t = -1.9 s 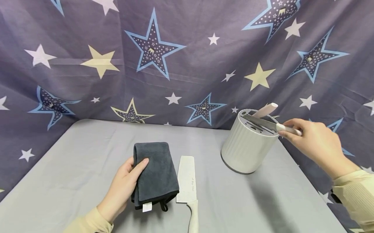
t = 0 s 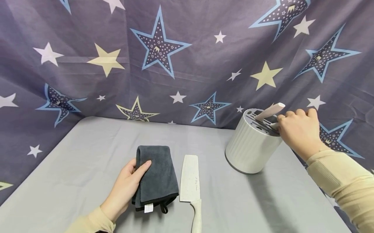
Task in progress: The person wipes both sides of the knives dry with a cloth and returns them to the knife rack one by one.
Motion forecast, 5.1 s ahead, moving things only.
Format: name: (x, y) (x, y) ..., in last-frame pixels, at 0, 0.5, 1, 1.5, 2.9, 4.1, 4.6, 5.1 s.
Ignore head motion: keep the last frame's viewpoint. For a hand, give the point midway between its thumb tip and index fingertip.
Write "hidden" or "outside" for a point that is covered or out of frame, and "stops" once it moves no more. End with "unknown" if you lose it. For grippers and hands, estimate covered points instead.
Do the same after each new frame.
dark gray folded cloth: (156, 175) (157, 172) (154, 169) (152, 166) (155, 169) (154, 171) (151, 167) (157, 162)
white cleaver: (191, 190) (191, 190) (191, 190) (191, 190) (192, 189) (205, 181) (205, 177) (198, 176)
left hand: (147, 159) (148, 155) (145, 153) (143, 150) (151, 160) (139, 155) (145, 162) (153, 159)
right hand: (277, 126) (278, 123) (253, 136) (224, 164) (194, 209) (203, 191) (204, 185) (200, 184)

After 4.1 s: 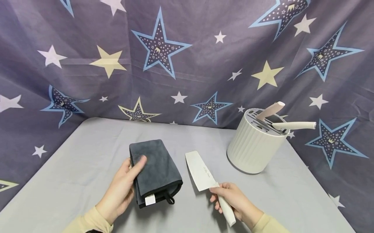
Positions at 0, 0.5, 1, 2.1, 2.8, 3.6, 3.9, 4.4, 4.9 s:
dark gray folded cloth: (155, 170) (152, 166) (158, 161) (176, 157) (177, 155) (178, 150) (179, 150) (173, 144) (166, 137)
white cleaver: (206, 181) (205, 176) (199, 175) (192, 180) (200, 177) (201, 172) (202, 172) (194, 171) (192, 171)
left hand: (141, 155) (147, 162) (154, 158) (172, 159) (174, 164) (187, 168) (188, 167) (182, 158) (174, 150)
right hand: (204, 190) (205, 184) (201, 184) (187, 186) (188, 179) (191, 174) (190, 175) (190, 177) (192, 181)

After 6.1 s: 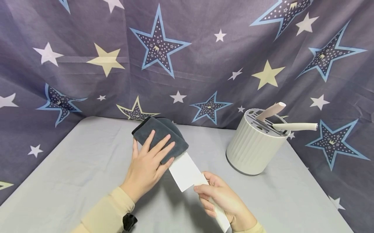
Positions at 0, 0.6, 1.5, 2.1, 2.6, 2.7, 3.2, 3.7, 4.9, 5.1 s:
dark gray folded cloth: (160, 137) (177, 151) (182, 154) (171, 144) (160, 135) (158, 134) (157, 136) (161, 145) (180, 162) (180, 163)
white cleaver: (188, 175) (194, 178) (204, 179) (192, 174) (190, 175) (190, 176) (189, 177) (189, 177) (208, 181) (209, 181)
left hand: (170, 150) (185, 167) (189, 170) (177, 156) (168, 145) (165, 144) (165, 147) (169, 157) (188, 178) (189, 180)

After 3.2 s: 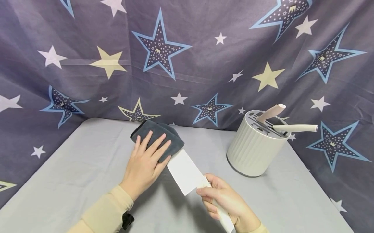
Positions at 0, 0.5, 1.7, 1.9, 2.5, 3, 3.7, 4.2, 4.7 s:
dark gray folded cloth: (158, 137) (162, 146) (180, 163) (181, 164) (176, 154) (160, 144) (158, 150) (163, 157) (168, 165)
white cleaver: (190, 177) (190, 178) (208, 181) (210, 182) (198, 164) (200, 155) (200, 148) (195, 143) (190, 143)
left hand: (166, 148) (170, 158) (189, 179) (190, 180) (171, 156) (141, 136) (138, 139) (144, 140) (149, 143)
right hand: (192, 188) (192, 188) (195, 185) (195, 184) (199, 177) (200, 167) (200, 160) (197, 155) (194, 156)

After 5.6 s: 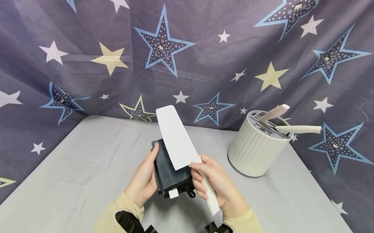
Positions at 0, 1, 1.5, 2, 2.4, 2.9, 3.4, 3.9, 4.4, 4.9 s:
dark gray folded cloth: (171, 170) (167, 168) (160, 164) (150, 155) (136, 146) (130, 141) (143, 149) (153, 158) (161, 164) hidden
white cleaver: (183, 153) (177, 161) (174, 165) (173, 169) (169, 173) (169, 173) (171, 169) (173, 162) (176, 158) (176, 159)
left hand: (156, 143) (151, 141) (141, 139) (131, 132) (115, 125) (112, 123) (126, 129) (136, 135) (144, 139) unknown
right hand: (189, 165) (182, 170) (181, 176) (182, 180) (179, 185) (178, 185) (179, 181) (180, 177) (183, 174) (183, 175)

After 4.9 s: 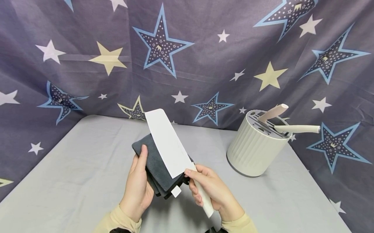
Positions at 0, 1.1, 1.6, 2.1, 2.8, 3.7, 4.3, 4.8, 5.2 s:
dark gray folded cloth: hidden (143, 155) (129, 147) (146, 157) (161, 167) (164, 161) (167, 162) (177, 166) (181, 168)
white cleaver: (175, 159) (177, 167) (178, 171) (178, 169) (181, 159) (190, 149) (191, 147) (190, 143) (186, 140)
right hand: (182, 174) (187, 180) (190, 183) (189, 180) (188, 174) (192, 164) (189, 161) (185, 161) (184, 161)

